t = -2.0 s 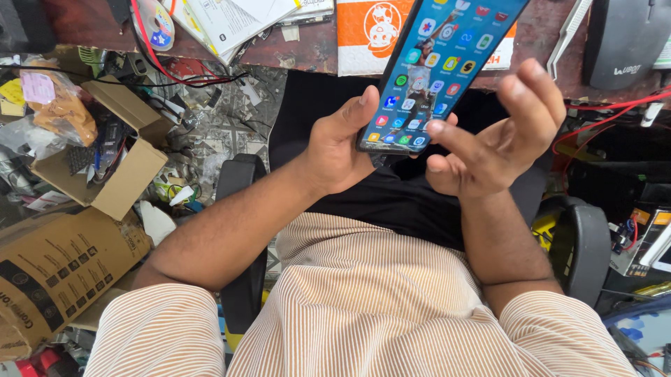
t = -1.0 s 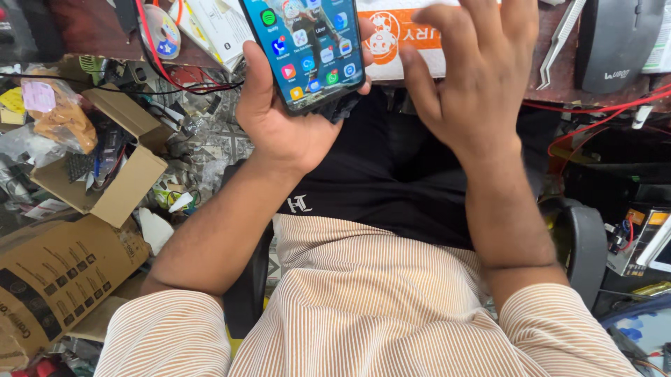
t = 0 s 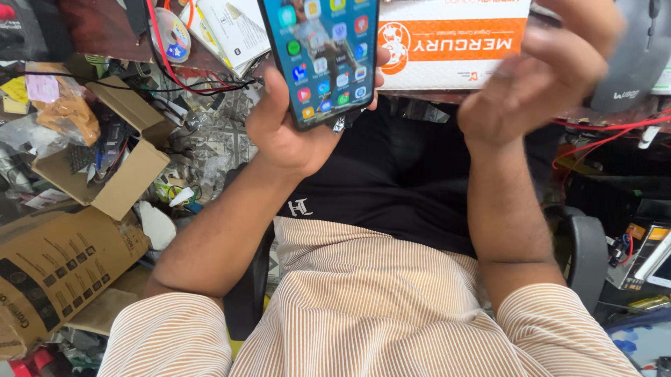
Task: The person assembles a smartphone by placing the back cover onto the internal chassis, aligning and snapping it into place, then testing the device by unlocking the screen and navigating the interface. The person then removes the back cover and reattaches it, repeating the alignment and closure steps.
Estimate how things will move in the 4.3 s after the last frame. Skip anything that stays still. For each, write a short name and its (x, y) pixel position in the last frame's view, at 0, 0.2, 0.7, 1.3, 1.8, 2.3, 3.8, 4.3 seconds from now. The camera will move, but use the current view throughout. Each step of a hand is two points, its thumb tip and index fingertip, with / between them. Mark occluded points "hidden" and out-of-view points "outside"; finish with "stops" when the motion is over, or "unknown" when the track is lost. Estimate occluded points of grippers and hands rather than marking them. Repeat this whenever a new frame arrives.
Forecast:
smartphone with open back: (323, 47) (359, 70) (409, 76) (399, 58) (414, 67) (431, 79) (444, 71) (450, 68)
left hand: (263, 77)/(346, 34) (296, 115)/(381, 65) (343, 95)/(413, 90) (329, 80)/(412, 78) (330, 61)/(431, 108) (346, 74)/(443, 114) (363, 73)/(446, 107) (361, 70)/(449, 115)
right hand: (496, 50)/(530, 29) (555, 93)/(599, 65) (413, 170)/(427, 106) (387, 198)/(390, 152) (479, 86)/(464, 84) (473, 104)/(470, 106) (480, 91)/(498, 49) (480, 97)/(496, 61)

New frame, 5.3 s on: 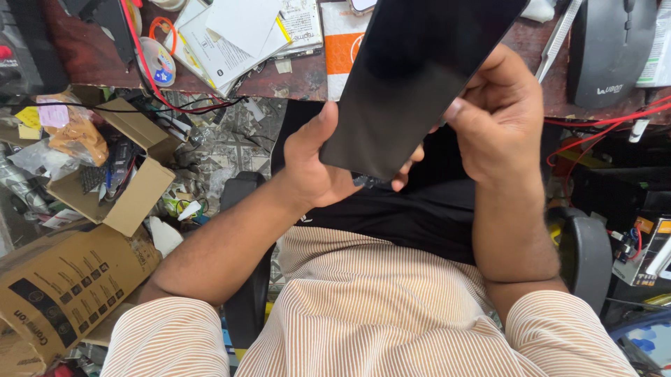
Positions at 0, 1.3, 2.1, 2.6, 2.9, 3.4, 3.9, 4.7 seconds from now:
smartphone with open back: (414, 79) (401, 70) (395, 61) (373, 67) (384, 68) (398, 60) (395, 62) (413, 61)
smartphone showing a call screen: (363, 4) (363, 4) (363, 4) outside outside outside stops
left hand: (322, 102)/(409, 120) (362, 99)/(396, 16) (342, 126)/(335, 44) (313, 122)/(292, 62) (317, 115)/(296, 58) (337, 121)/(310, 64) (372, 141)/(341, 87) outside
right hand: (453, 97)/(465, 59) (454, 81)/(495, 9) (373, 48)/outside outside outside outside outside outside

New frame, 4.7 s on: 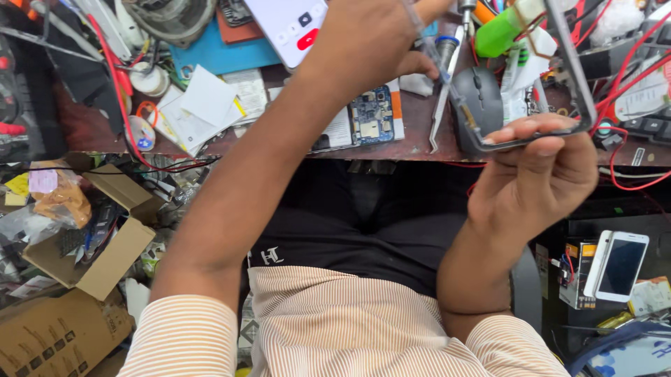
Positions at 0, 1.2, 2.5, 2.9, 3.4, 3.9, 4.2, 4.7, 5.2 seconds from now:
smartphone with open back: (344, 124) (344, 124) (345, 120) (344, 118) (357, 117) (360, 120) stops
silver phone housing frame: (508, 58) (225, 150) (314, 111) (315, 81) (317, 53) (325, 47) (327, 50) (321, 49) (321, 52)
left hand: (427, 71)/outside (276, 145)/(272, 133) (321, 151)/(321, 92) (320, 133)/(318, 70) (325, 108)/(309, 43) (334, 99)/(316, 38) (337, 93)/(315, 42) (334, 98)/(313, 34) (331, 102)/(312, 37)
right hand: (556, 143)/(534, 133) (340, 162)/(329, 167) (385, 94)/(381, 91) (399, 57)/(387, 51) (359, 58)/(359, 41) (366, 55)/(363, 43) (366, 55)/(353, 39) (356, 54)/(354, 48) (354, 55)/(353, 51)

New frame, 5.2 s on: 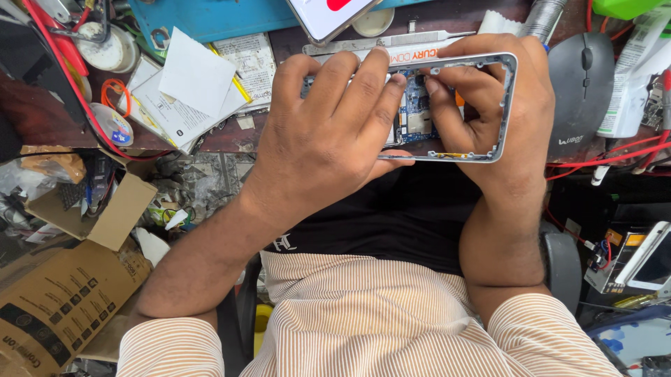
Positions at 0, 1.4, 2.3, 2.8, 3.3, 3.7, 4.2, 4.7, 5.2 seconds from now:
smartphone with open back: (401, 113) (373, 137) (345, 179) (348, 189) (339, 183) (345, 170) (360, 165) (368, 163) (365, 153)
silver phone housing frame: (407, 108) (371, 127) (349, 164) (351, 169) (342, 161) (346, 151) (359, 146) (367, 143) (364, 142)
black motherboard cover plate: hidden hidden hidden (434, 169) (397, 140) (402, 134) (411, 133) stops
left hand: (406, 160)/(390, 75) (371, 181)/(359, 102) (352, 223)/(345, 160) (354, 233)/(342, 173) (354, 228)/(341, 162) (354, 214)/(354, 148) (365, 213)/(372, 137) (367, 207)/(380, 132) (365, 201)/(383, 131)
right hand: (440, 85)/(442, 85) (415, 110)/(413, 105) unknown

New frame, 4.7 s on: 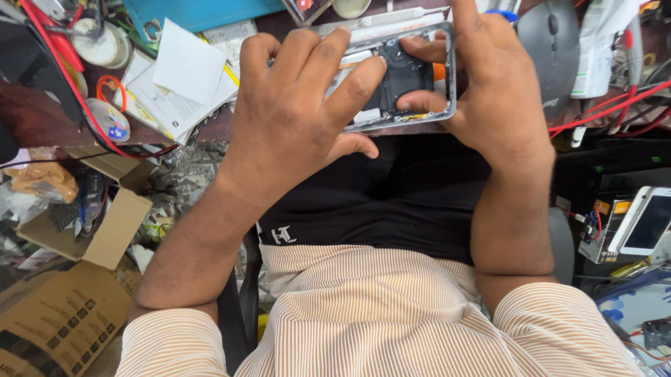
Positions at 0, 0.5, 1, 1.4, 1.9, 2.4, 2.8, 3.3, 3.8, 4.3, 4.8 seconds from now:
smartphone with open back: (369, 96) (365, 91) (361, 90) (358, 93) (360, 114) (378, 124) (375, 128) (366, 147) (401, 226) (398, 247) (399, 264)
silver phone housing frame: (367, 82) (363, 85) (359, 86) (356, 90) (360, 112) (378, 124) (375, 128) (366, 147) (401, 226) (398, 245) (398, 260)
black motherboard cover plate: (407, 75) (404, 78) (404, 78) (404, 78) (409, 101) (428, 112) (422, 115) (415, 126) (420, 190) (423, 222) (424, 245)
left hand: (370, 154)/(380, 59) (367, 151)/(382, 63) (361, 149)/(373, 59) (360, 153)/(377, 53) (356, 187)/(342, 105) (307, 154)/(301, 175) (308, 159)/(306, 157) (309, 181)/(307, 159) (389, 276)/(381, 242) (372, 260)/(375, 234) (376, 276)/(380, 248)
right hand: (401, 108)/outside (479, 82)/(500, 28) (433, 79)/(437, 41) (432, 80)/(434, 42) (443, 99)/(445, 63) (452, 112)/(460, 89) (449, 111)/(456, 86) (444, 115)/(444, 103) (448, 176)/(446, 165) (437, 206)/(437, 186) (434, 225)/(429, 206)

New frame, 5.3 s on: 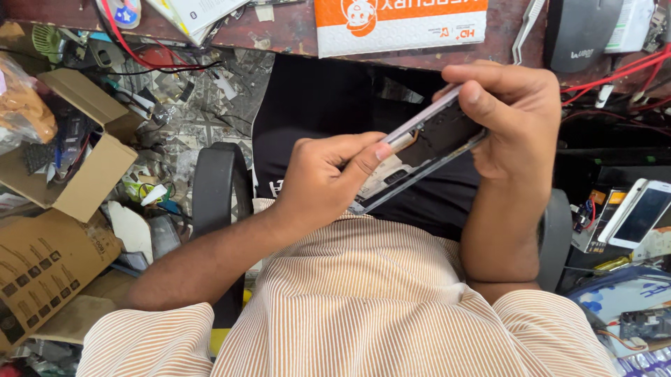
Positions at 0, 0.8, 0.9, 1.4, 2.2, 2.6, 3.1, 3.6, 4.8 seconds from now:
smartphone with open back: (417, 155) (393, 176) (381, 177) (369, 173) (389, 175) (380, 121) (391, 184) (352, 201) (353, 153)
silver phone housing frame: (417, 152) (393, 176) (381, 177) (369, 171) (389, 173) (380, 120) (391, 182) (352, 195) (353, 155)
black motherboard cover plate: (446, 132) (396, 165) (383, 165) (368, 160) (371, 161) (330, 114) hidden hidden hidden
left hand: (382, 148)/(389, 138) (384, 152)/(389, 127) (380, 145)/(383, 129) (361, 144)/(358, 142) (369, 131)/(372, 125) (302, 85)/(313, 77) (359, 199)/(360, 161) (343, 190)/(342, 174) (295, 154)/(298, 133)
right hand: (466, 88)/(454, 77) (414, 139)/(408, 120) (403, 146)/(397, 124) (386, 151)/(380, 129) (384, 146)/(384, 136) (440, 123)/(446, 93) (397, 176)/(395, 147) (370, 192)/(371, 172) (393, 161)/(399, 141)

